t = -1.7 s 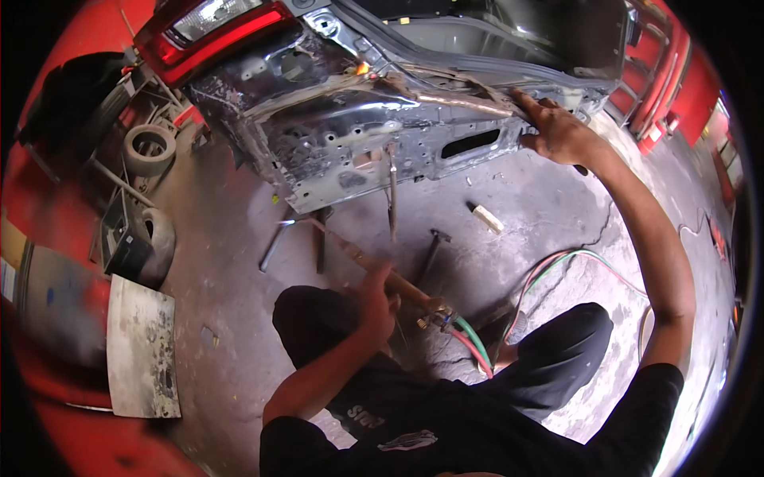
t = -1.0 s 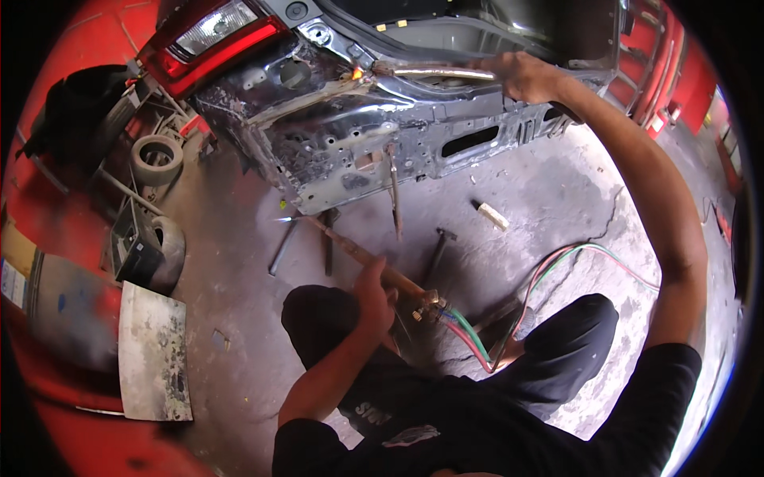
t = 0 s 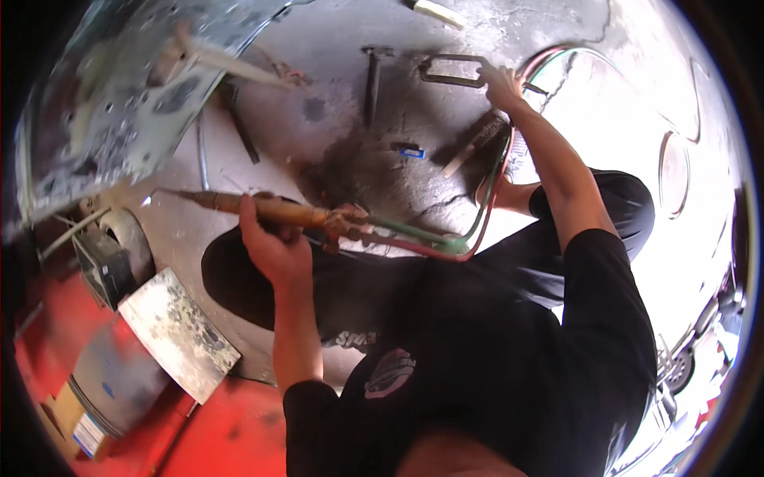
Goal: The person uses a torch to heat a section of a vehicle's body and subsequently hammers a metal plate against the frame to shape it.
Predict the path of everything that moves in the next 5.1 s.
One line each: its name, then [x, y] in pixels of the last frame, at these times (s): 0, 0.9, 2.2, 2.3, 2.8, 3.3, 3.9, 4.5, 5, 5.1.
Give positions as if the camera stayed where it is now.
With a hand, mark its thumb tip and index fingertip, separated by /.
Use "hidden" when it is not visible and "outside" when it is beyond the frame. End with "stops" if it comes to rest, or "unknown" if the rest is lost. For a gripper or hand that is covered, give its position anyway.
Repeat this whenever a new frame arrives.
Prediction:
brass gas torch with hoses: [272, 210] [287, 180] [279, 196] [291, 184] [289, 189] [309, 164] [290, 184] [307, 183] [306, 170] [314, 166]
wooden-handled wire brush: [474, 143] hidden hidden hidden hidden hidden hidden [331, 92] hidden hidden
thin welding filler wire: [313, 237] [350, 233] hidden hidden [347, 248] [347, 246] [348, 244] [350, 237] [387, 227] [395, 225]
left hand: [239, 200]/[261, 195] [259, 170]/[275, 168] [259, 182]/[272, 176] [276, 180]/[275, 169] [279, 180]/[292, 165] [328, 171]/[294, 144] [281, 170]/[297, 169] [264, 168]/[280, 164] [282, 155]/[297, 155] [280, 153]/[296, 154]
right hand: [492, 79]/[480, 70] [442, 162]/[446, 162] unknown

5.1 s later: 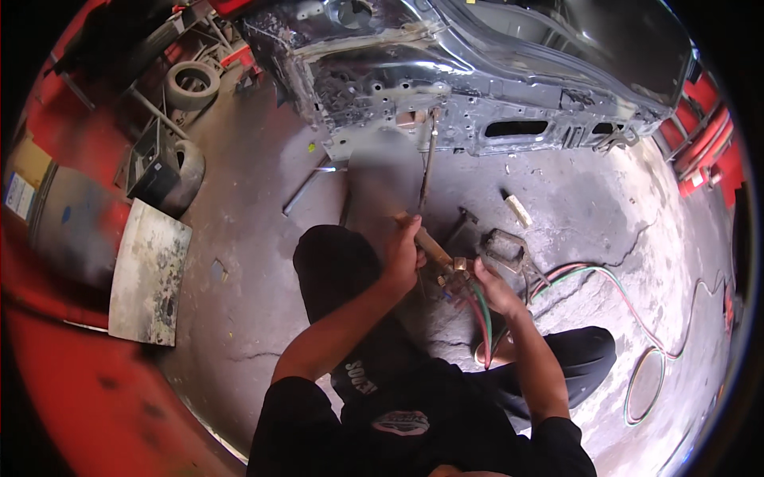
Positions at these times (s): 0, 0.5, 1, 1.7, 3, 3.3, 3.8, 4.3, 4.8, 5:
brass gas torch with hoses: [424, 238] [492, 248] [561, 260] [596, 286] [568, 355] [566, 340] [568, 336] [568, 322] stops
ball-peen hammer: [457, 227] [457, 227] [457, 227] [457, 227] [457, 227] [457, 227] [457, 227] [457, 227] [458, 238] [458, 242]
small thick metal plate: hidden hidden hidden hidden hidden hidden hidden hidden [434, 262] [461, 247]
thin welding filler wire: [447, 301] [475, 307] [468, 301] hidden hidden hidden hidden hidden hidden hidden
left hand: [419, 216]/[420, 225] [490, 236]/[494, 249] [479, 273]/[489, 268] [494, 250]/[499, 240] [361, 213]/[359, 213] [339, 193]/[334, 187] [391, 187]/[385, 184] [370, 233]/[362, 228] [428, 261]/[428, 251] [453, 254]/[454, 225]
right hand: [471, 260]/[453, 261] [525, 299]/[517, 291] [565, 283]/[558, 285] [607, 300]/[600, 307] [478, 393]/[477, 398] [511, 379]/[512, 381] [561, 357]/[565, 357] [468, 270]/[466, 276] [444, 257]/[444, 246] [436, 257]/[439, 255]

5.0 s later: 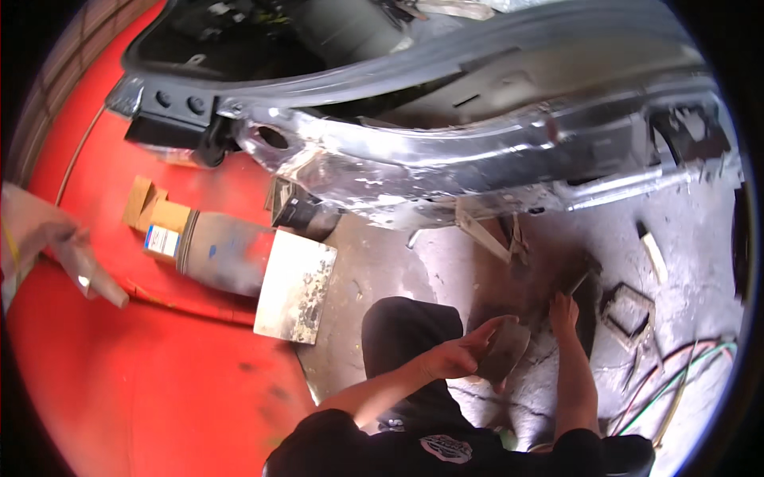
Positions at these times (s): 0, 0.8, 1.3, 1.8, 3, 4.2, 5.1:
ball-peen hammer: [575, 287] [586, 302] hidden hidden [113, 420] outside [150, 6]
small thick metal plate: [504, 348] [545, 341] outside outside [476, 394] outside [392, 127]
black rubber trunk seal: [406, 66] [406, 66] [406, 66] [406, 66] [265, 77] hidden [512, 17]
left hand: [480, 362]/[515, 311] [545, 306]/[559, 315] outside [328, 456]/[412, 473] [386, 274]/[486, 292] [316, 463]/[370, 454] [334, 18]/[406, 129]
right hand: [554, 300]/[557, 297] [586, 324]/[588, 311] unknown

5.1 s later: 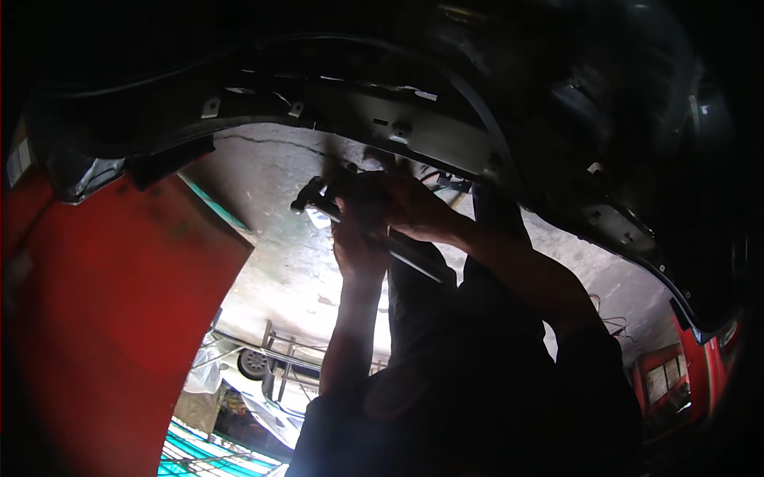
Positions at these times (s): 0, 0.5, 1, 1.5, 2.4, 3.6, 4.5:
ball-peen hammer: [352, 227] [345, 226] [343, 214] [329, 199] [320, 175] [321, 170] [308, 167]
small thick metal plate: [368, 200] [344, 95] [328, 73] [350, 65] [360, 80] [341, 80] [348, 74]
left hand: [372, 196]/[365, 182] [364, 211]/[364, 207] [347, 199]/[342, 194] [317, 190]/[333, 184] [304, 170]/[320, 161] [304, 165]/[318, 148] [298, 165]/[308, 150]
right hand: [366, 209]/[358, 184] [334, 93]/[349, 74] [300, 65]/[327, 69] [327, 53]/[337, 62] [365, 54]/[352, 83] [314, 59]/[340, 82] [323, 54]/[337, 76]

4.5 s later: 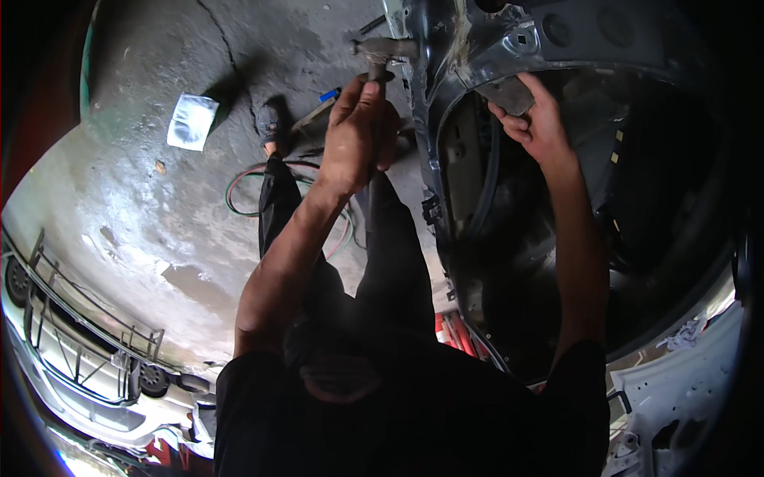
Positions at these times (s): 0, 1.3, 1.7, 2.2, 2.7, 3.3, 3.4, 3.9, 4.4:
ball-peen hammer: [375, 93] [408, 81] [408, 83] [396, 65] [417, 72] [423, 65] [425, 63] [408, 60] [420, 72]
small thick metal plate: [506, 95] [510, 96] [517, 98] [524, 103] stops
left hand: [375, 80]/[397, 81] [411, 75]/[411, 69] [409, 75]/[414, 76] [405, 59]/[411, 59] [414, 56]/[413, 55] [416, 49]/[417, 55] [427, 47]/[412, 42] [411, 52]/[413, 57] [420, 62]/[420, 68]
right hand: [518, 69]/[496, 83] [521, 70]/[494, 83] [526, 68]/[495, 79] [532, 69]/[499, 79] stops

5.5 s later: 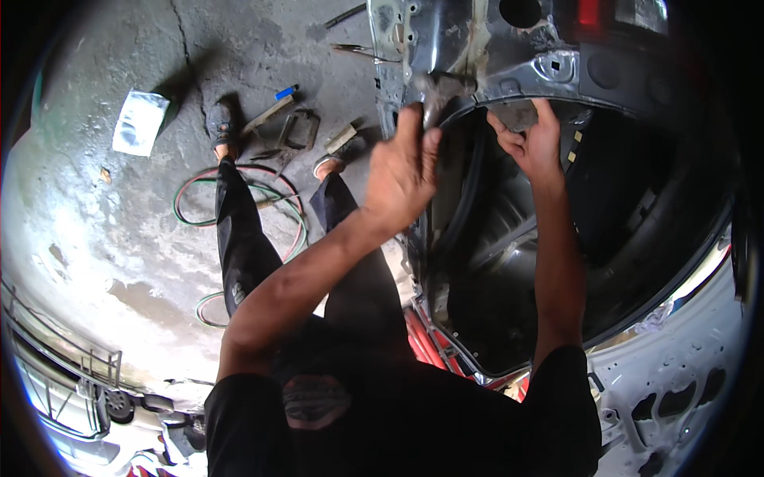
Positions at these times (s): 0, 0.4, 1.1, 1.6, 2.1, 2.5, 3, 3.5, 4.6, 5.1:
ball-peen hammer: [427, 119] [437, 134] [433, 127] [419, 136] [432, 136] [438, 125] [410, 95] [413, 140] [428, 249] [358, 293]
small thick metal plate: [514, 114] [508, 114] [506, 118] [506, 116] [507, 119] [509, 117] [511, 123] [501, 119] hidden [294, 268]
left hand: [438, 124]/[423, 111] [443, 148]/[428, 117] [431, 136]/[419, 106] [419, 142]/[407, 111] [430, 140]/[424, 109] [432, 135]/[426, 102] [420, 98]/[419, 104] [427, 141]/[425, 127] [412, 270]/[409, 236] [313, 286]/[334, 238]
right hand: [529, 86]/[495, 96] [526, 87]/[493, 99] [523, 92]/[491, 104] [525, 93]/[489, 106] [528, 95]/[490, 106] [528, 96]/[491, 107] [531, 99]/[492, 107] [523, 99]/[486, 107] [390, 293]/[422, 245] [332, 347]/[324, 285]

